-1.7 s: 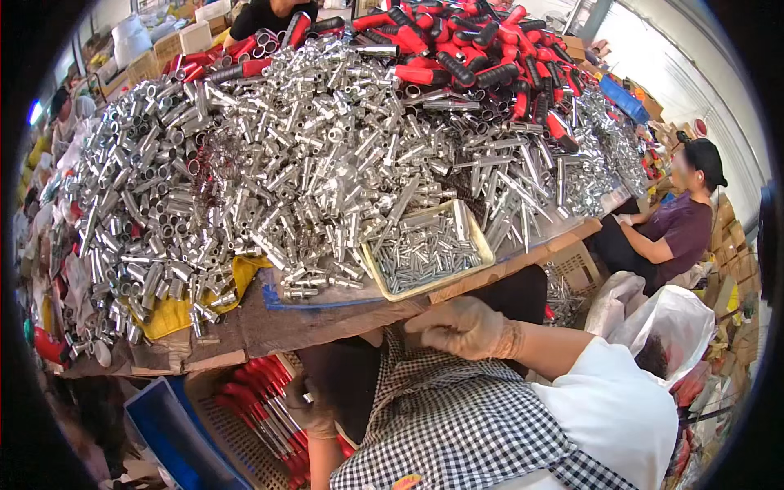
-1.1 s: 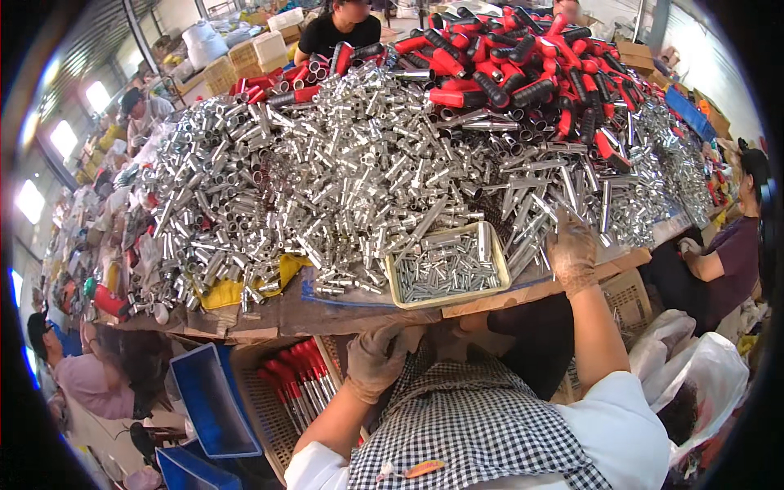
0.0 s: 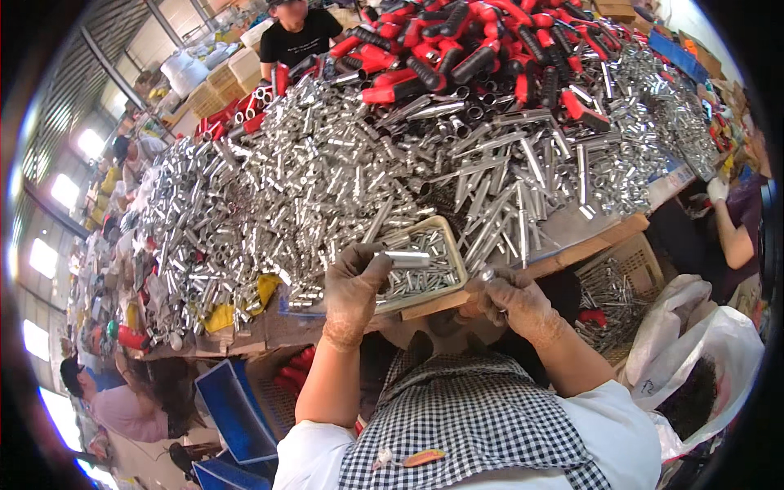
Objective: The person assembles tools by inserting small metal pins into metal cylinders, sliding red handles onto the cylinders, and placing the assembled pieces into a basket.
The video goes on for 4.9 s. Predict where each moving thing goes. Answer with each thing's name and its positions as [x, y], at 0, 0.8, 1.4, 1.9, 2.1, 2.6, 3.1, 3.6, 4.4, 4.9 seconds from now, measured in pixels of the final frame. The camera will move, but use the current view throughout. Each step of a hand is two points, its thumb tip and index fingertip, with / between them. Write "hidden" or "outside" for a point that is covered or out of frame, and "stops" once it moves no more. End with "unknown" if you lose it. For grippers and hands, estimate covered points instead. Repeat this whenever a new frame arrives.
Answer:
short silver metal cylinder: [404, 258] [629, 246] [571, 193] [407, 297] [420, 295] [430, 280] [431, 275] [439, 245] [405, 209] [406, 211]
thin silver metal shaft: [490, 283] [546, 264] [581, 251] [455, 315] [465, 310] [469, 302] [469, 297] [469, 275] [428, 246] [428, 246]
left hand: [386, 257]/[385, 249] [399, 302]/[407, 303] [391, 300]/[391, 297] [324, 276]/[279, 260] [286, 273]/[267, 256] [380, 278]/[379, 239] [366, 277]/[359, 264] [372, 275]/[368, 265] [383, 282]/[371, 253] [376, 275]/[358, 254]
right hand: [489, 286]/[472, 287] [552, 244]/[557, 227] [583, 201]/[562, 192] [474, 324]/[441, 294] [463, 321]/[449, 291] [465, 313]/[456, 284] [464, 311]/[452, 283] [459, 283]/[448, 268] [411, 245]/[407, 241] [411, 255]/[412, 243]

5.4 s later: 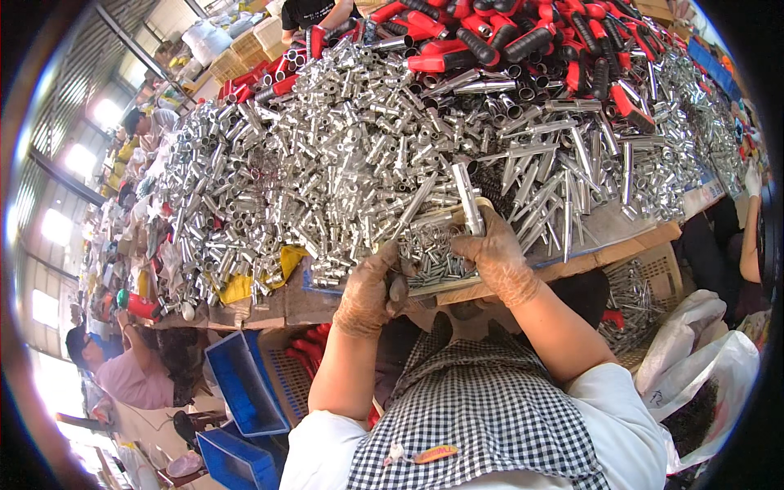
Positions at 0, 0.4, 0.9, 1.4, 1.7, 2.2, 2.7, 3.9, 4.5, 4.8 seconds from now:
short silver metal cylinder: [464, 189] [475, 186] [479, 189] [492, 183] [482, 189] [462, 198] [470, 192] [469, 230] [477, 308] [482, 308]
thin silver metal shaft: [477, 227] [481, 224] [483, 227] [490, 219] [485, 221] hidden hidden hidden [527, 309] [532, 305]
dark coil spring: hidden hidden hidden hidden hidden [429, 244] hidden hidden [419, 312] [430, 310]
left hand: [388, 243]/[409, 271] [431, 264]/[397, 227] [395, 248]/[405, 251] [432, 276]/[425, 256] [446, 253]/[429, 212] [452, 255]/[442, 229] [389, 249]/[386, 250] [339, 296]/[338, 279] [396, 318]/[398, 298] [421, 330]/[415, 299]
right hand: [454, 241]/[459, 222] [456, 236]/[463, 219] [458, 236]/[465, 218] [468, 222]/[474, 207] [466, 223]/[466, 213] [456, 237]/[452, 228] [455, 225]/[459, 214] [490, 269]/[487, 229] [513, 317]/[507, 291] [517, 322]/[511, 294]

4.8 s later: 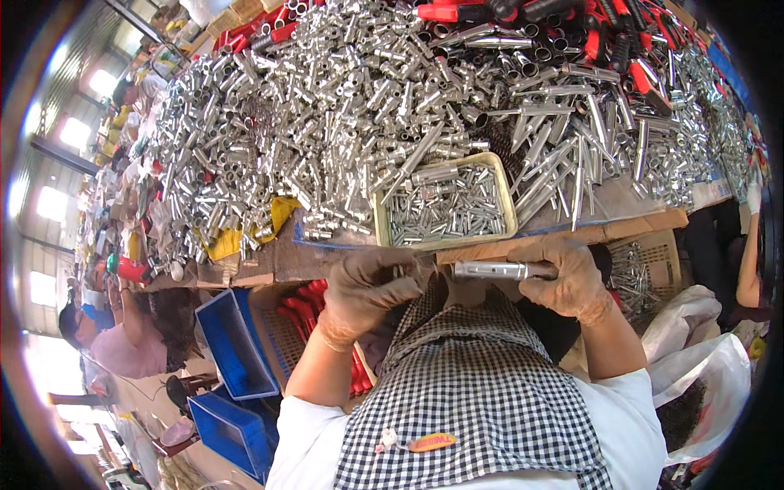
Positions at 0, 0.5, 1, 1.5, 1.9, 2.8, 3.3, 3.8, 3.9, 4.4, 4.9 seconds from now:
short silver metal cylinder: [484, 271] [498, 263] [499, 265] [610, 178] [623, 150] [529, 261] [492, 279] hidden hidden hidden hidden
thin silver metal shaft: [538, 272] [543, 271] [538, 275] [608, 229] [605, 186] [559, 283] [540, 291] hidden hidden hidden hidden
dark coil spring: [429, 268] [455, 255] hidden hidden hidden hidden hidden hidden hidden hidden hidden
slotted chrome tube: hidden hidden hidden hidden hidden [498, 288] [415, 274] [472, 309] [473, 307] [496, 296] [479, 300]
left hand: [418, 290]/[413, 256] [466, 281]/[471, 252] [510, 286]/[507, 255] [523, 262]/[519, 236] [506, 273]/[503, 251] [500, 293]/[504, 251] [381, 273]/[394, 257] [447, 268]/[457, 273] [462, 269]/[466, 283] [392, 215]/[384, 201] [407, 198]/[401, 192]
right hand: [521, 288]/[516, 258] [520, 291]/[508, 254] [518, 293]/[515, 249] [601, 209]/[597, 199] [621, 160]/[611, 158] [552, 293]/[531, 263] [516, 305]/[515, 271] [472, 335]/[481, 261] [469, 335]/[472, 267] [506, 323]/[510, 286] [491, 326]/[493, 287]

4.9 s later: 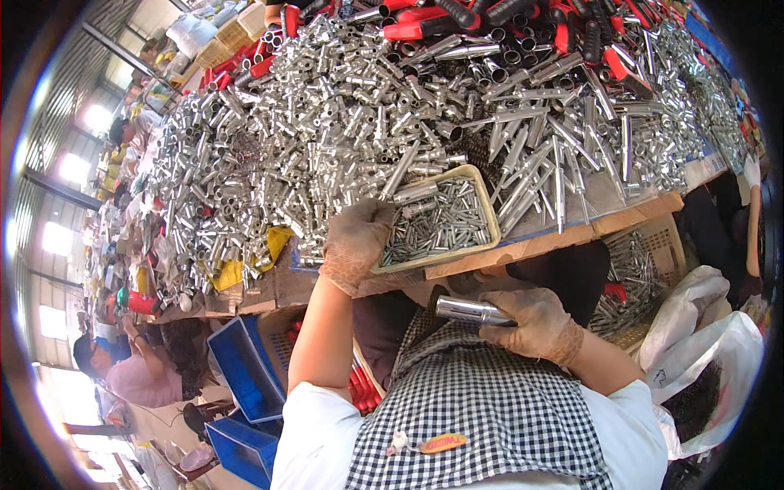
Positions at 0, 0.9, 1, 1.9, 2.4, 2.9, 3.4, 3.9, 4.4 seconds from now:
slotted chrome tube: [472, 311] [460, 314] [463, 315] [476, 336] [466, 340] stops
left hand: [394, 217]/[389, 212] [436, 302]/[435, 282] [449, 317]/[448, 298] [471, 349]/[454, 334] [465, 354]/[457, 336] [465, 344]/[459, 318] [459, 356]/[456, 322] stops
right hand: [485, 336]/[485, 297] [472, 336]/[471, 301] [471, 337]/[470, 301] [473, 352]/[474, 314] [476, 351]/[473, 313] [476, 351]/[482, 323] [477, 352]/[483, 321] [474, 354]/[480, 314] [480, 351]/[493, 324]

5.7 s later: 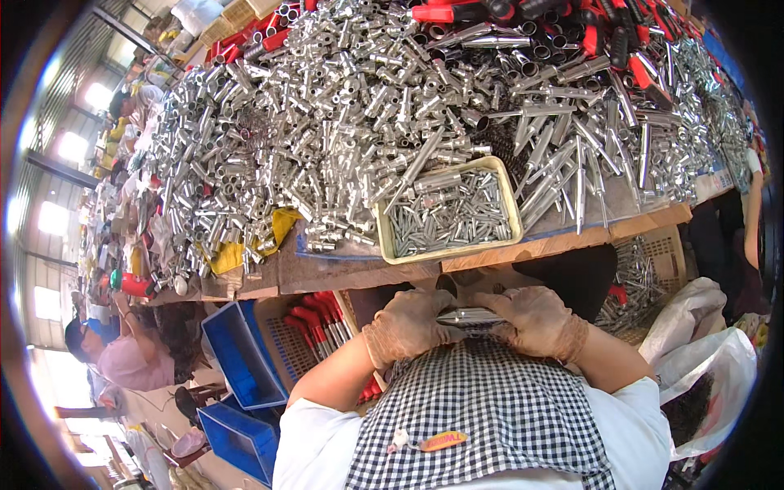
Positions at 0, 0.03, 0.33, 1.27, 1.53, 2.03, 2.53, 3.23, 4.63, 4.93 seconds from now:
slotted chrome tube: [468, 317] [468, 317] [469, 323] [481, 250] [458, 250] [474, 263] [463, 214] [462, 210] [457, 217] [457, 237]
red cylindrical sleeve: hidden hidden hidden hidden hidden hidden hidden hidden [300, 187] [386, 213]
left hand: [465, 343]/[451, 313] [466, 341]/[452, 311] [462, 344]/[448, 316] [408, 243]/[405, 238] [404, 242]/[397, 226] [306, 216]/[279, 201] [223, 193]/[220, 193] [215, 178]/[210, 177] [286, 210]/[302, 195] [378, 248]/[405, 203]
right hand: [496, 332]/[482, 297] [497, 332]/[483, 297] [498, 337]/[484, 302] [509, 285]/[508, 247] [494, 281]/[490, 242] [504, 291]/[500, 258] [487, 247]/[493, 219] [479, 242]/[491, 214] [485, 257]/[479, 223] [490, 277]/[479, 249]

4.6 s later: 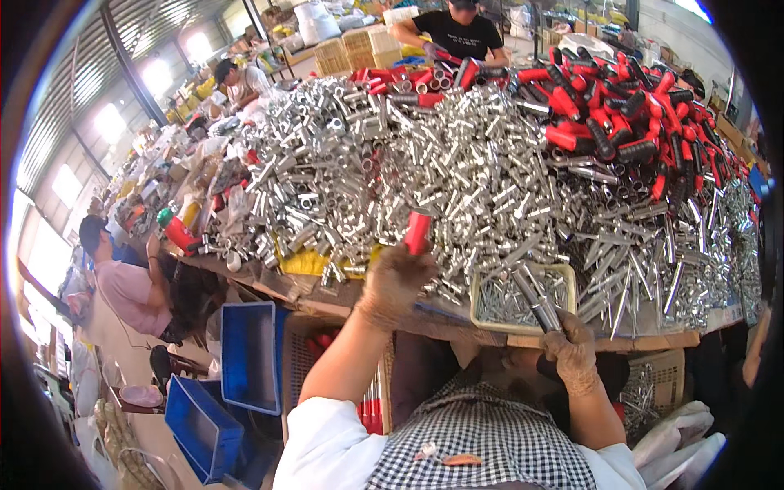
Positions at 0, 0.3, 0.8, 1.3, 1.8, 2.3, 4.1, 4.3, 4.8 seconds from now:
slotted chrome tube: [537, 300] [531, 316] [533, 330] [520, 358] [465, 386] [452, 388] hidden hidden hidden
red cylindrical sleeve: [418, 233] [495, 280] [480, 284] [514, 315] [495, 345] [477, 342] [489, 309] stops
red and black pistol-grip handle: [587, 141] [587, 141] [587, 141] [587, 141] [587, 141] [587, 141] [587, 141] [576, 143] [649, 222]
left hand: [399, 246]/[415, 240] [484, 304]/[507, 278] [481, 282]/[503, 275] [517, 344]/[525, 331] [497, 364]/[501, 359] [488, 360]/[489, 359] [499, 332]/[491, 318] [508, 323]/[498, 322] [502, 331]/[496, 318]
right hand: [554, 332]/[546, 311] [552, 348]/[540, 331] [549, 363]/[540, 345] [520, 376]/[514, 340] [546, 276]/[552, 260] [523, 259]/[522, 251] [577, 169]/[589, 145] [580, 147]/[599, 133] [655, 238]/[632, 216]

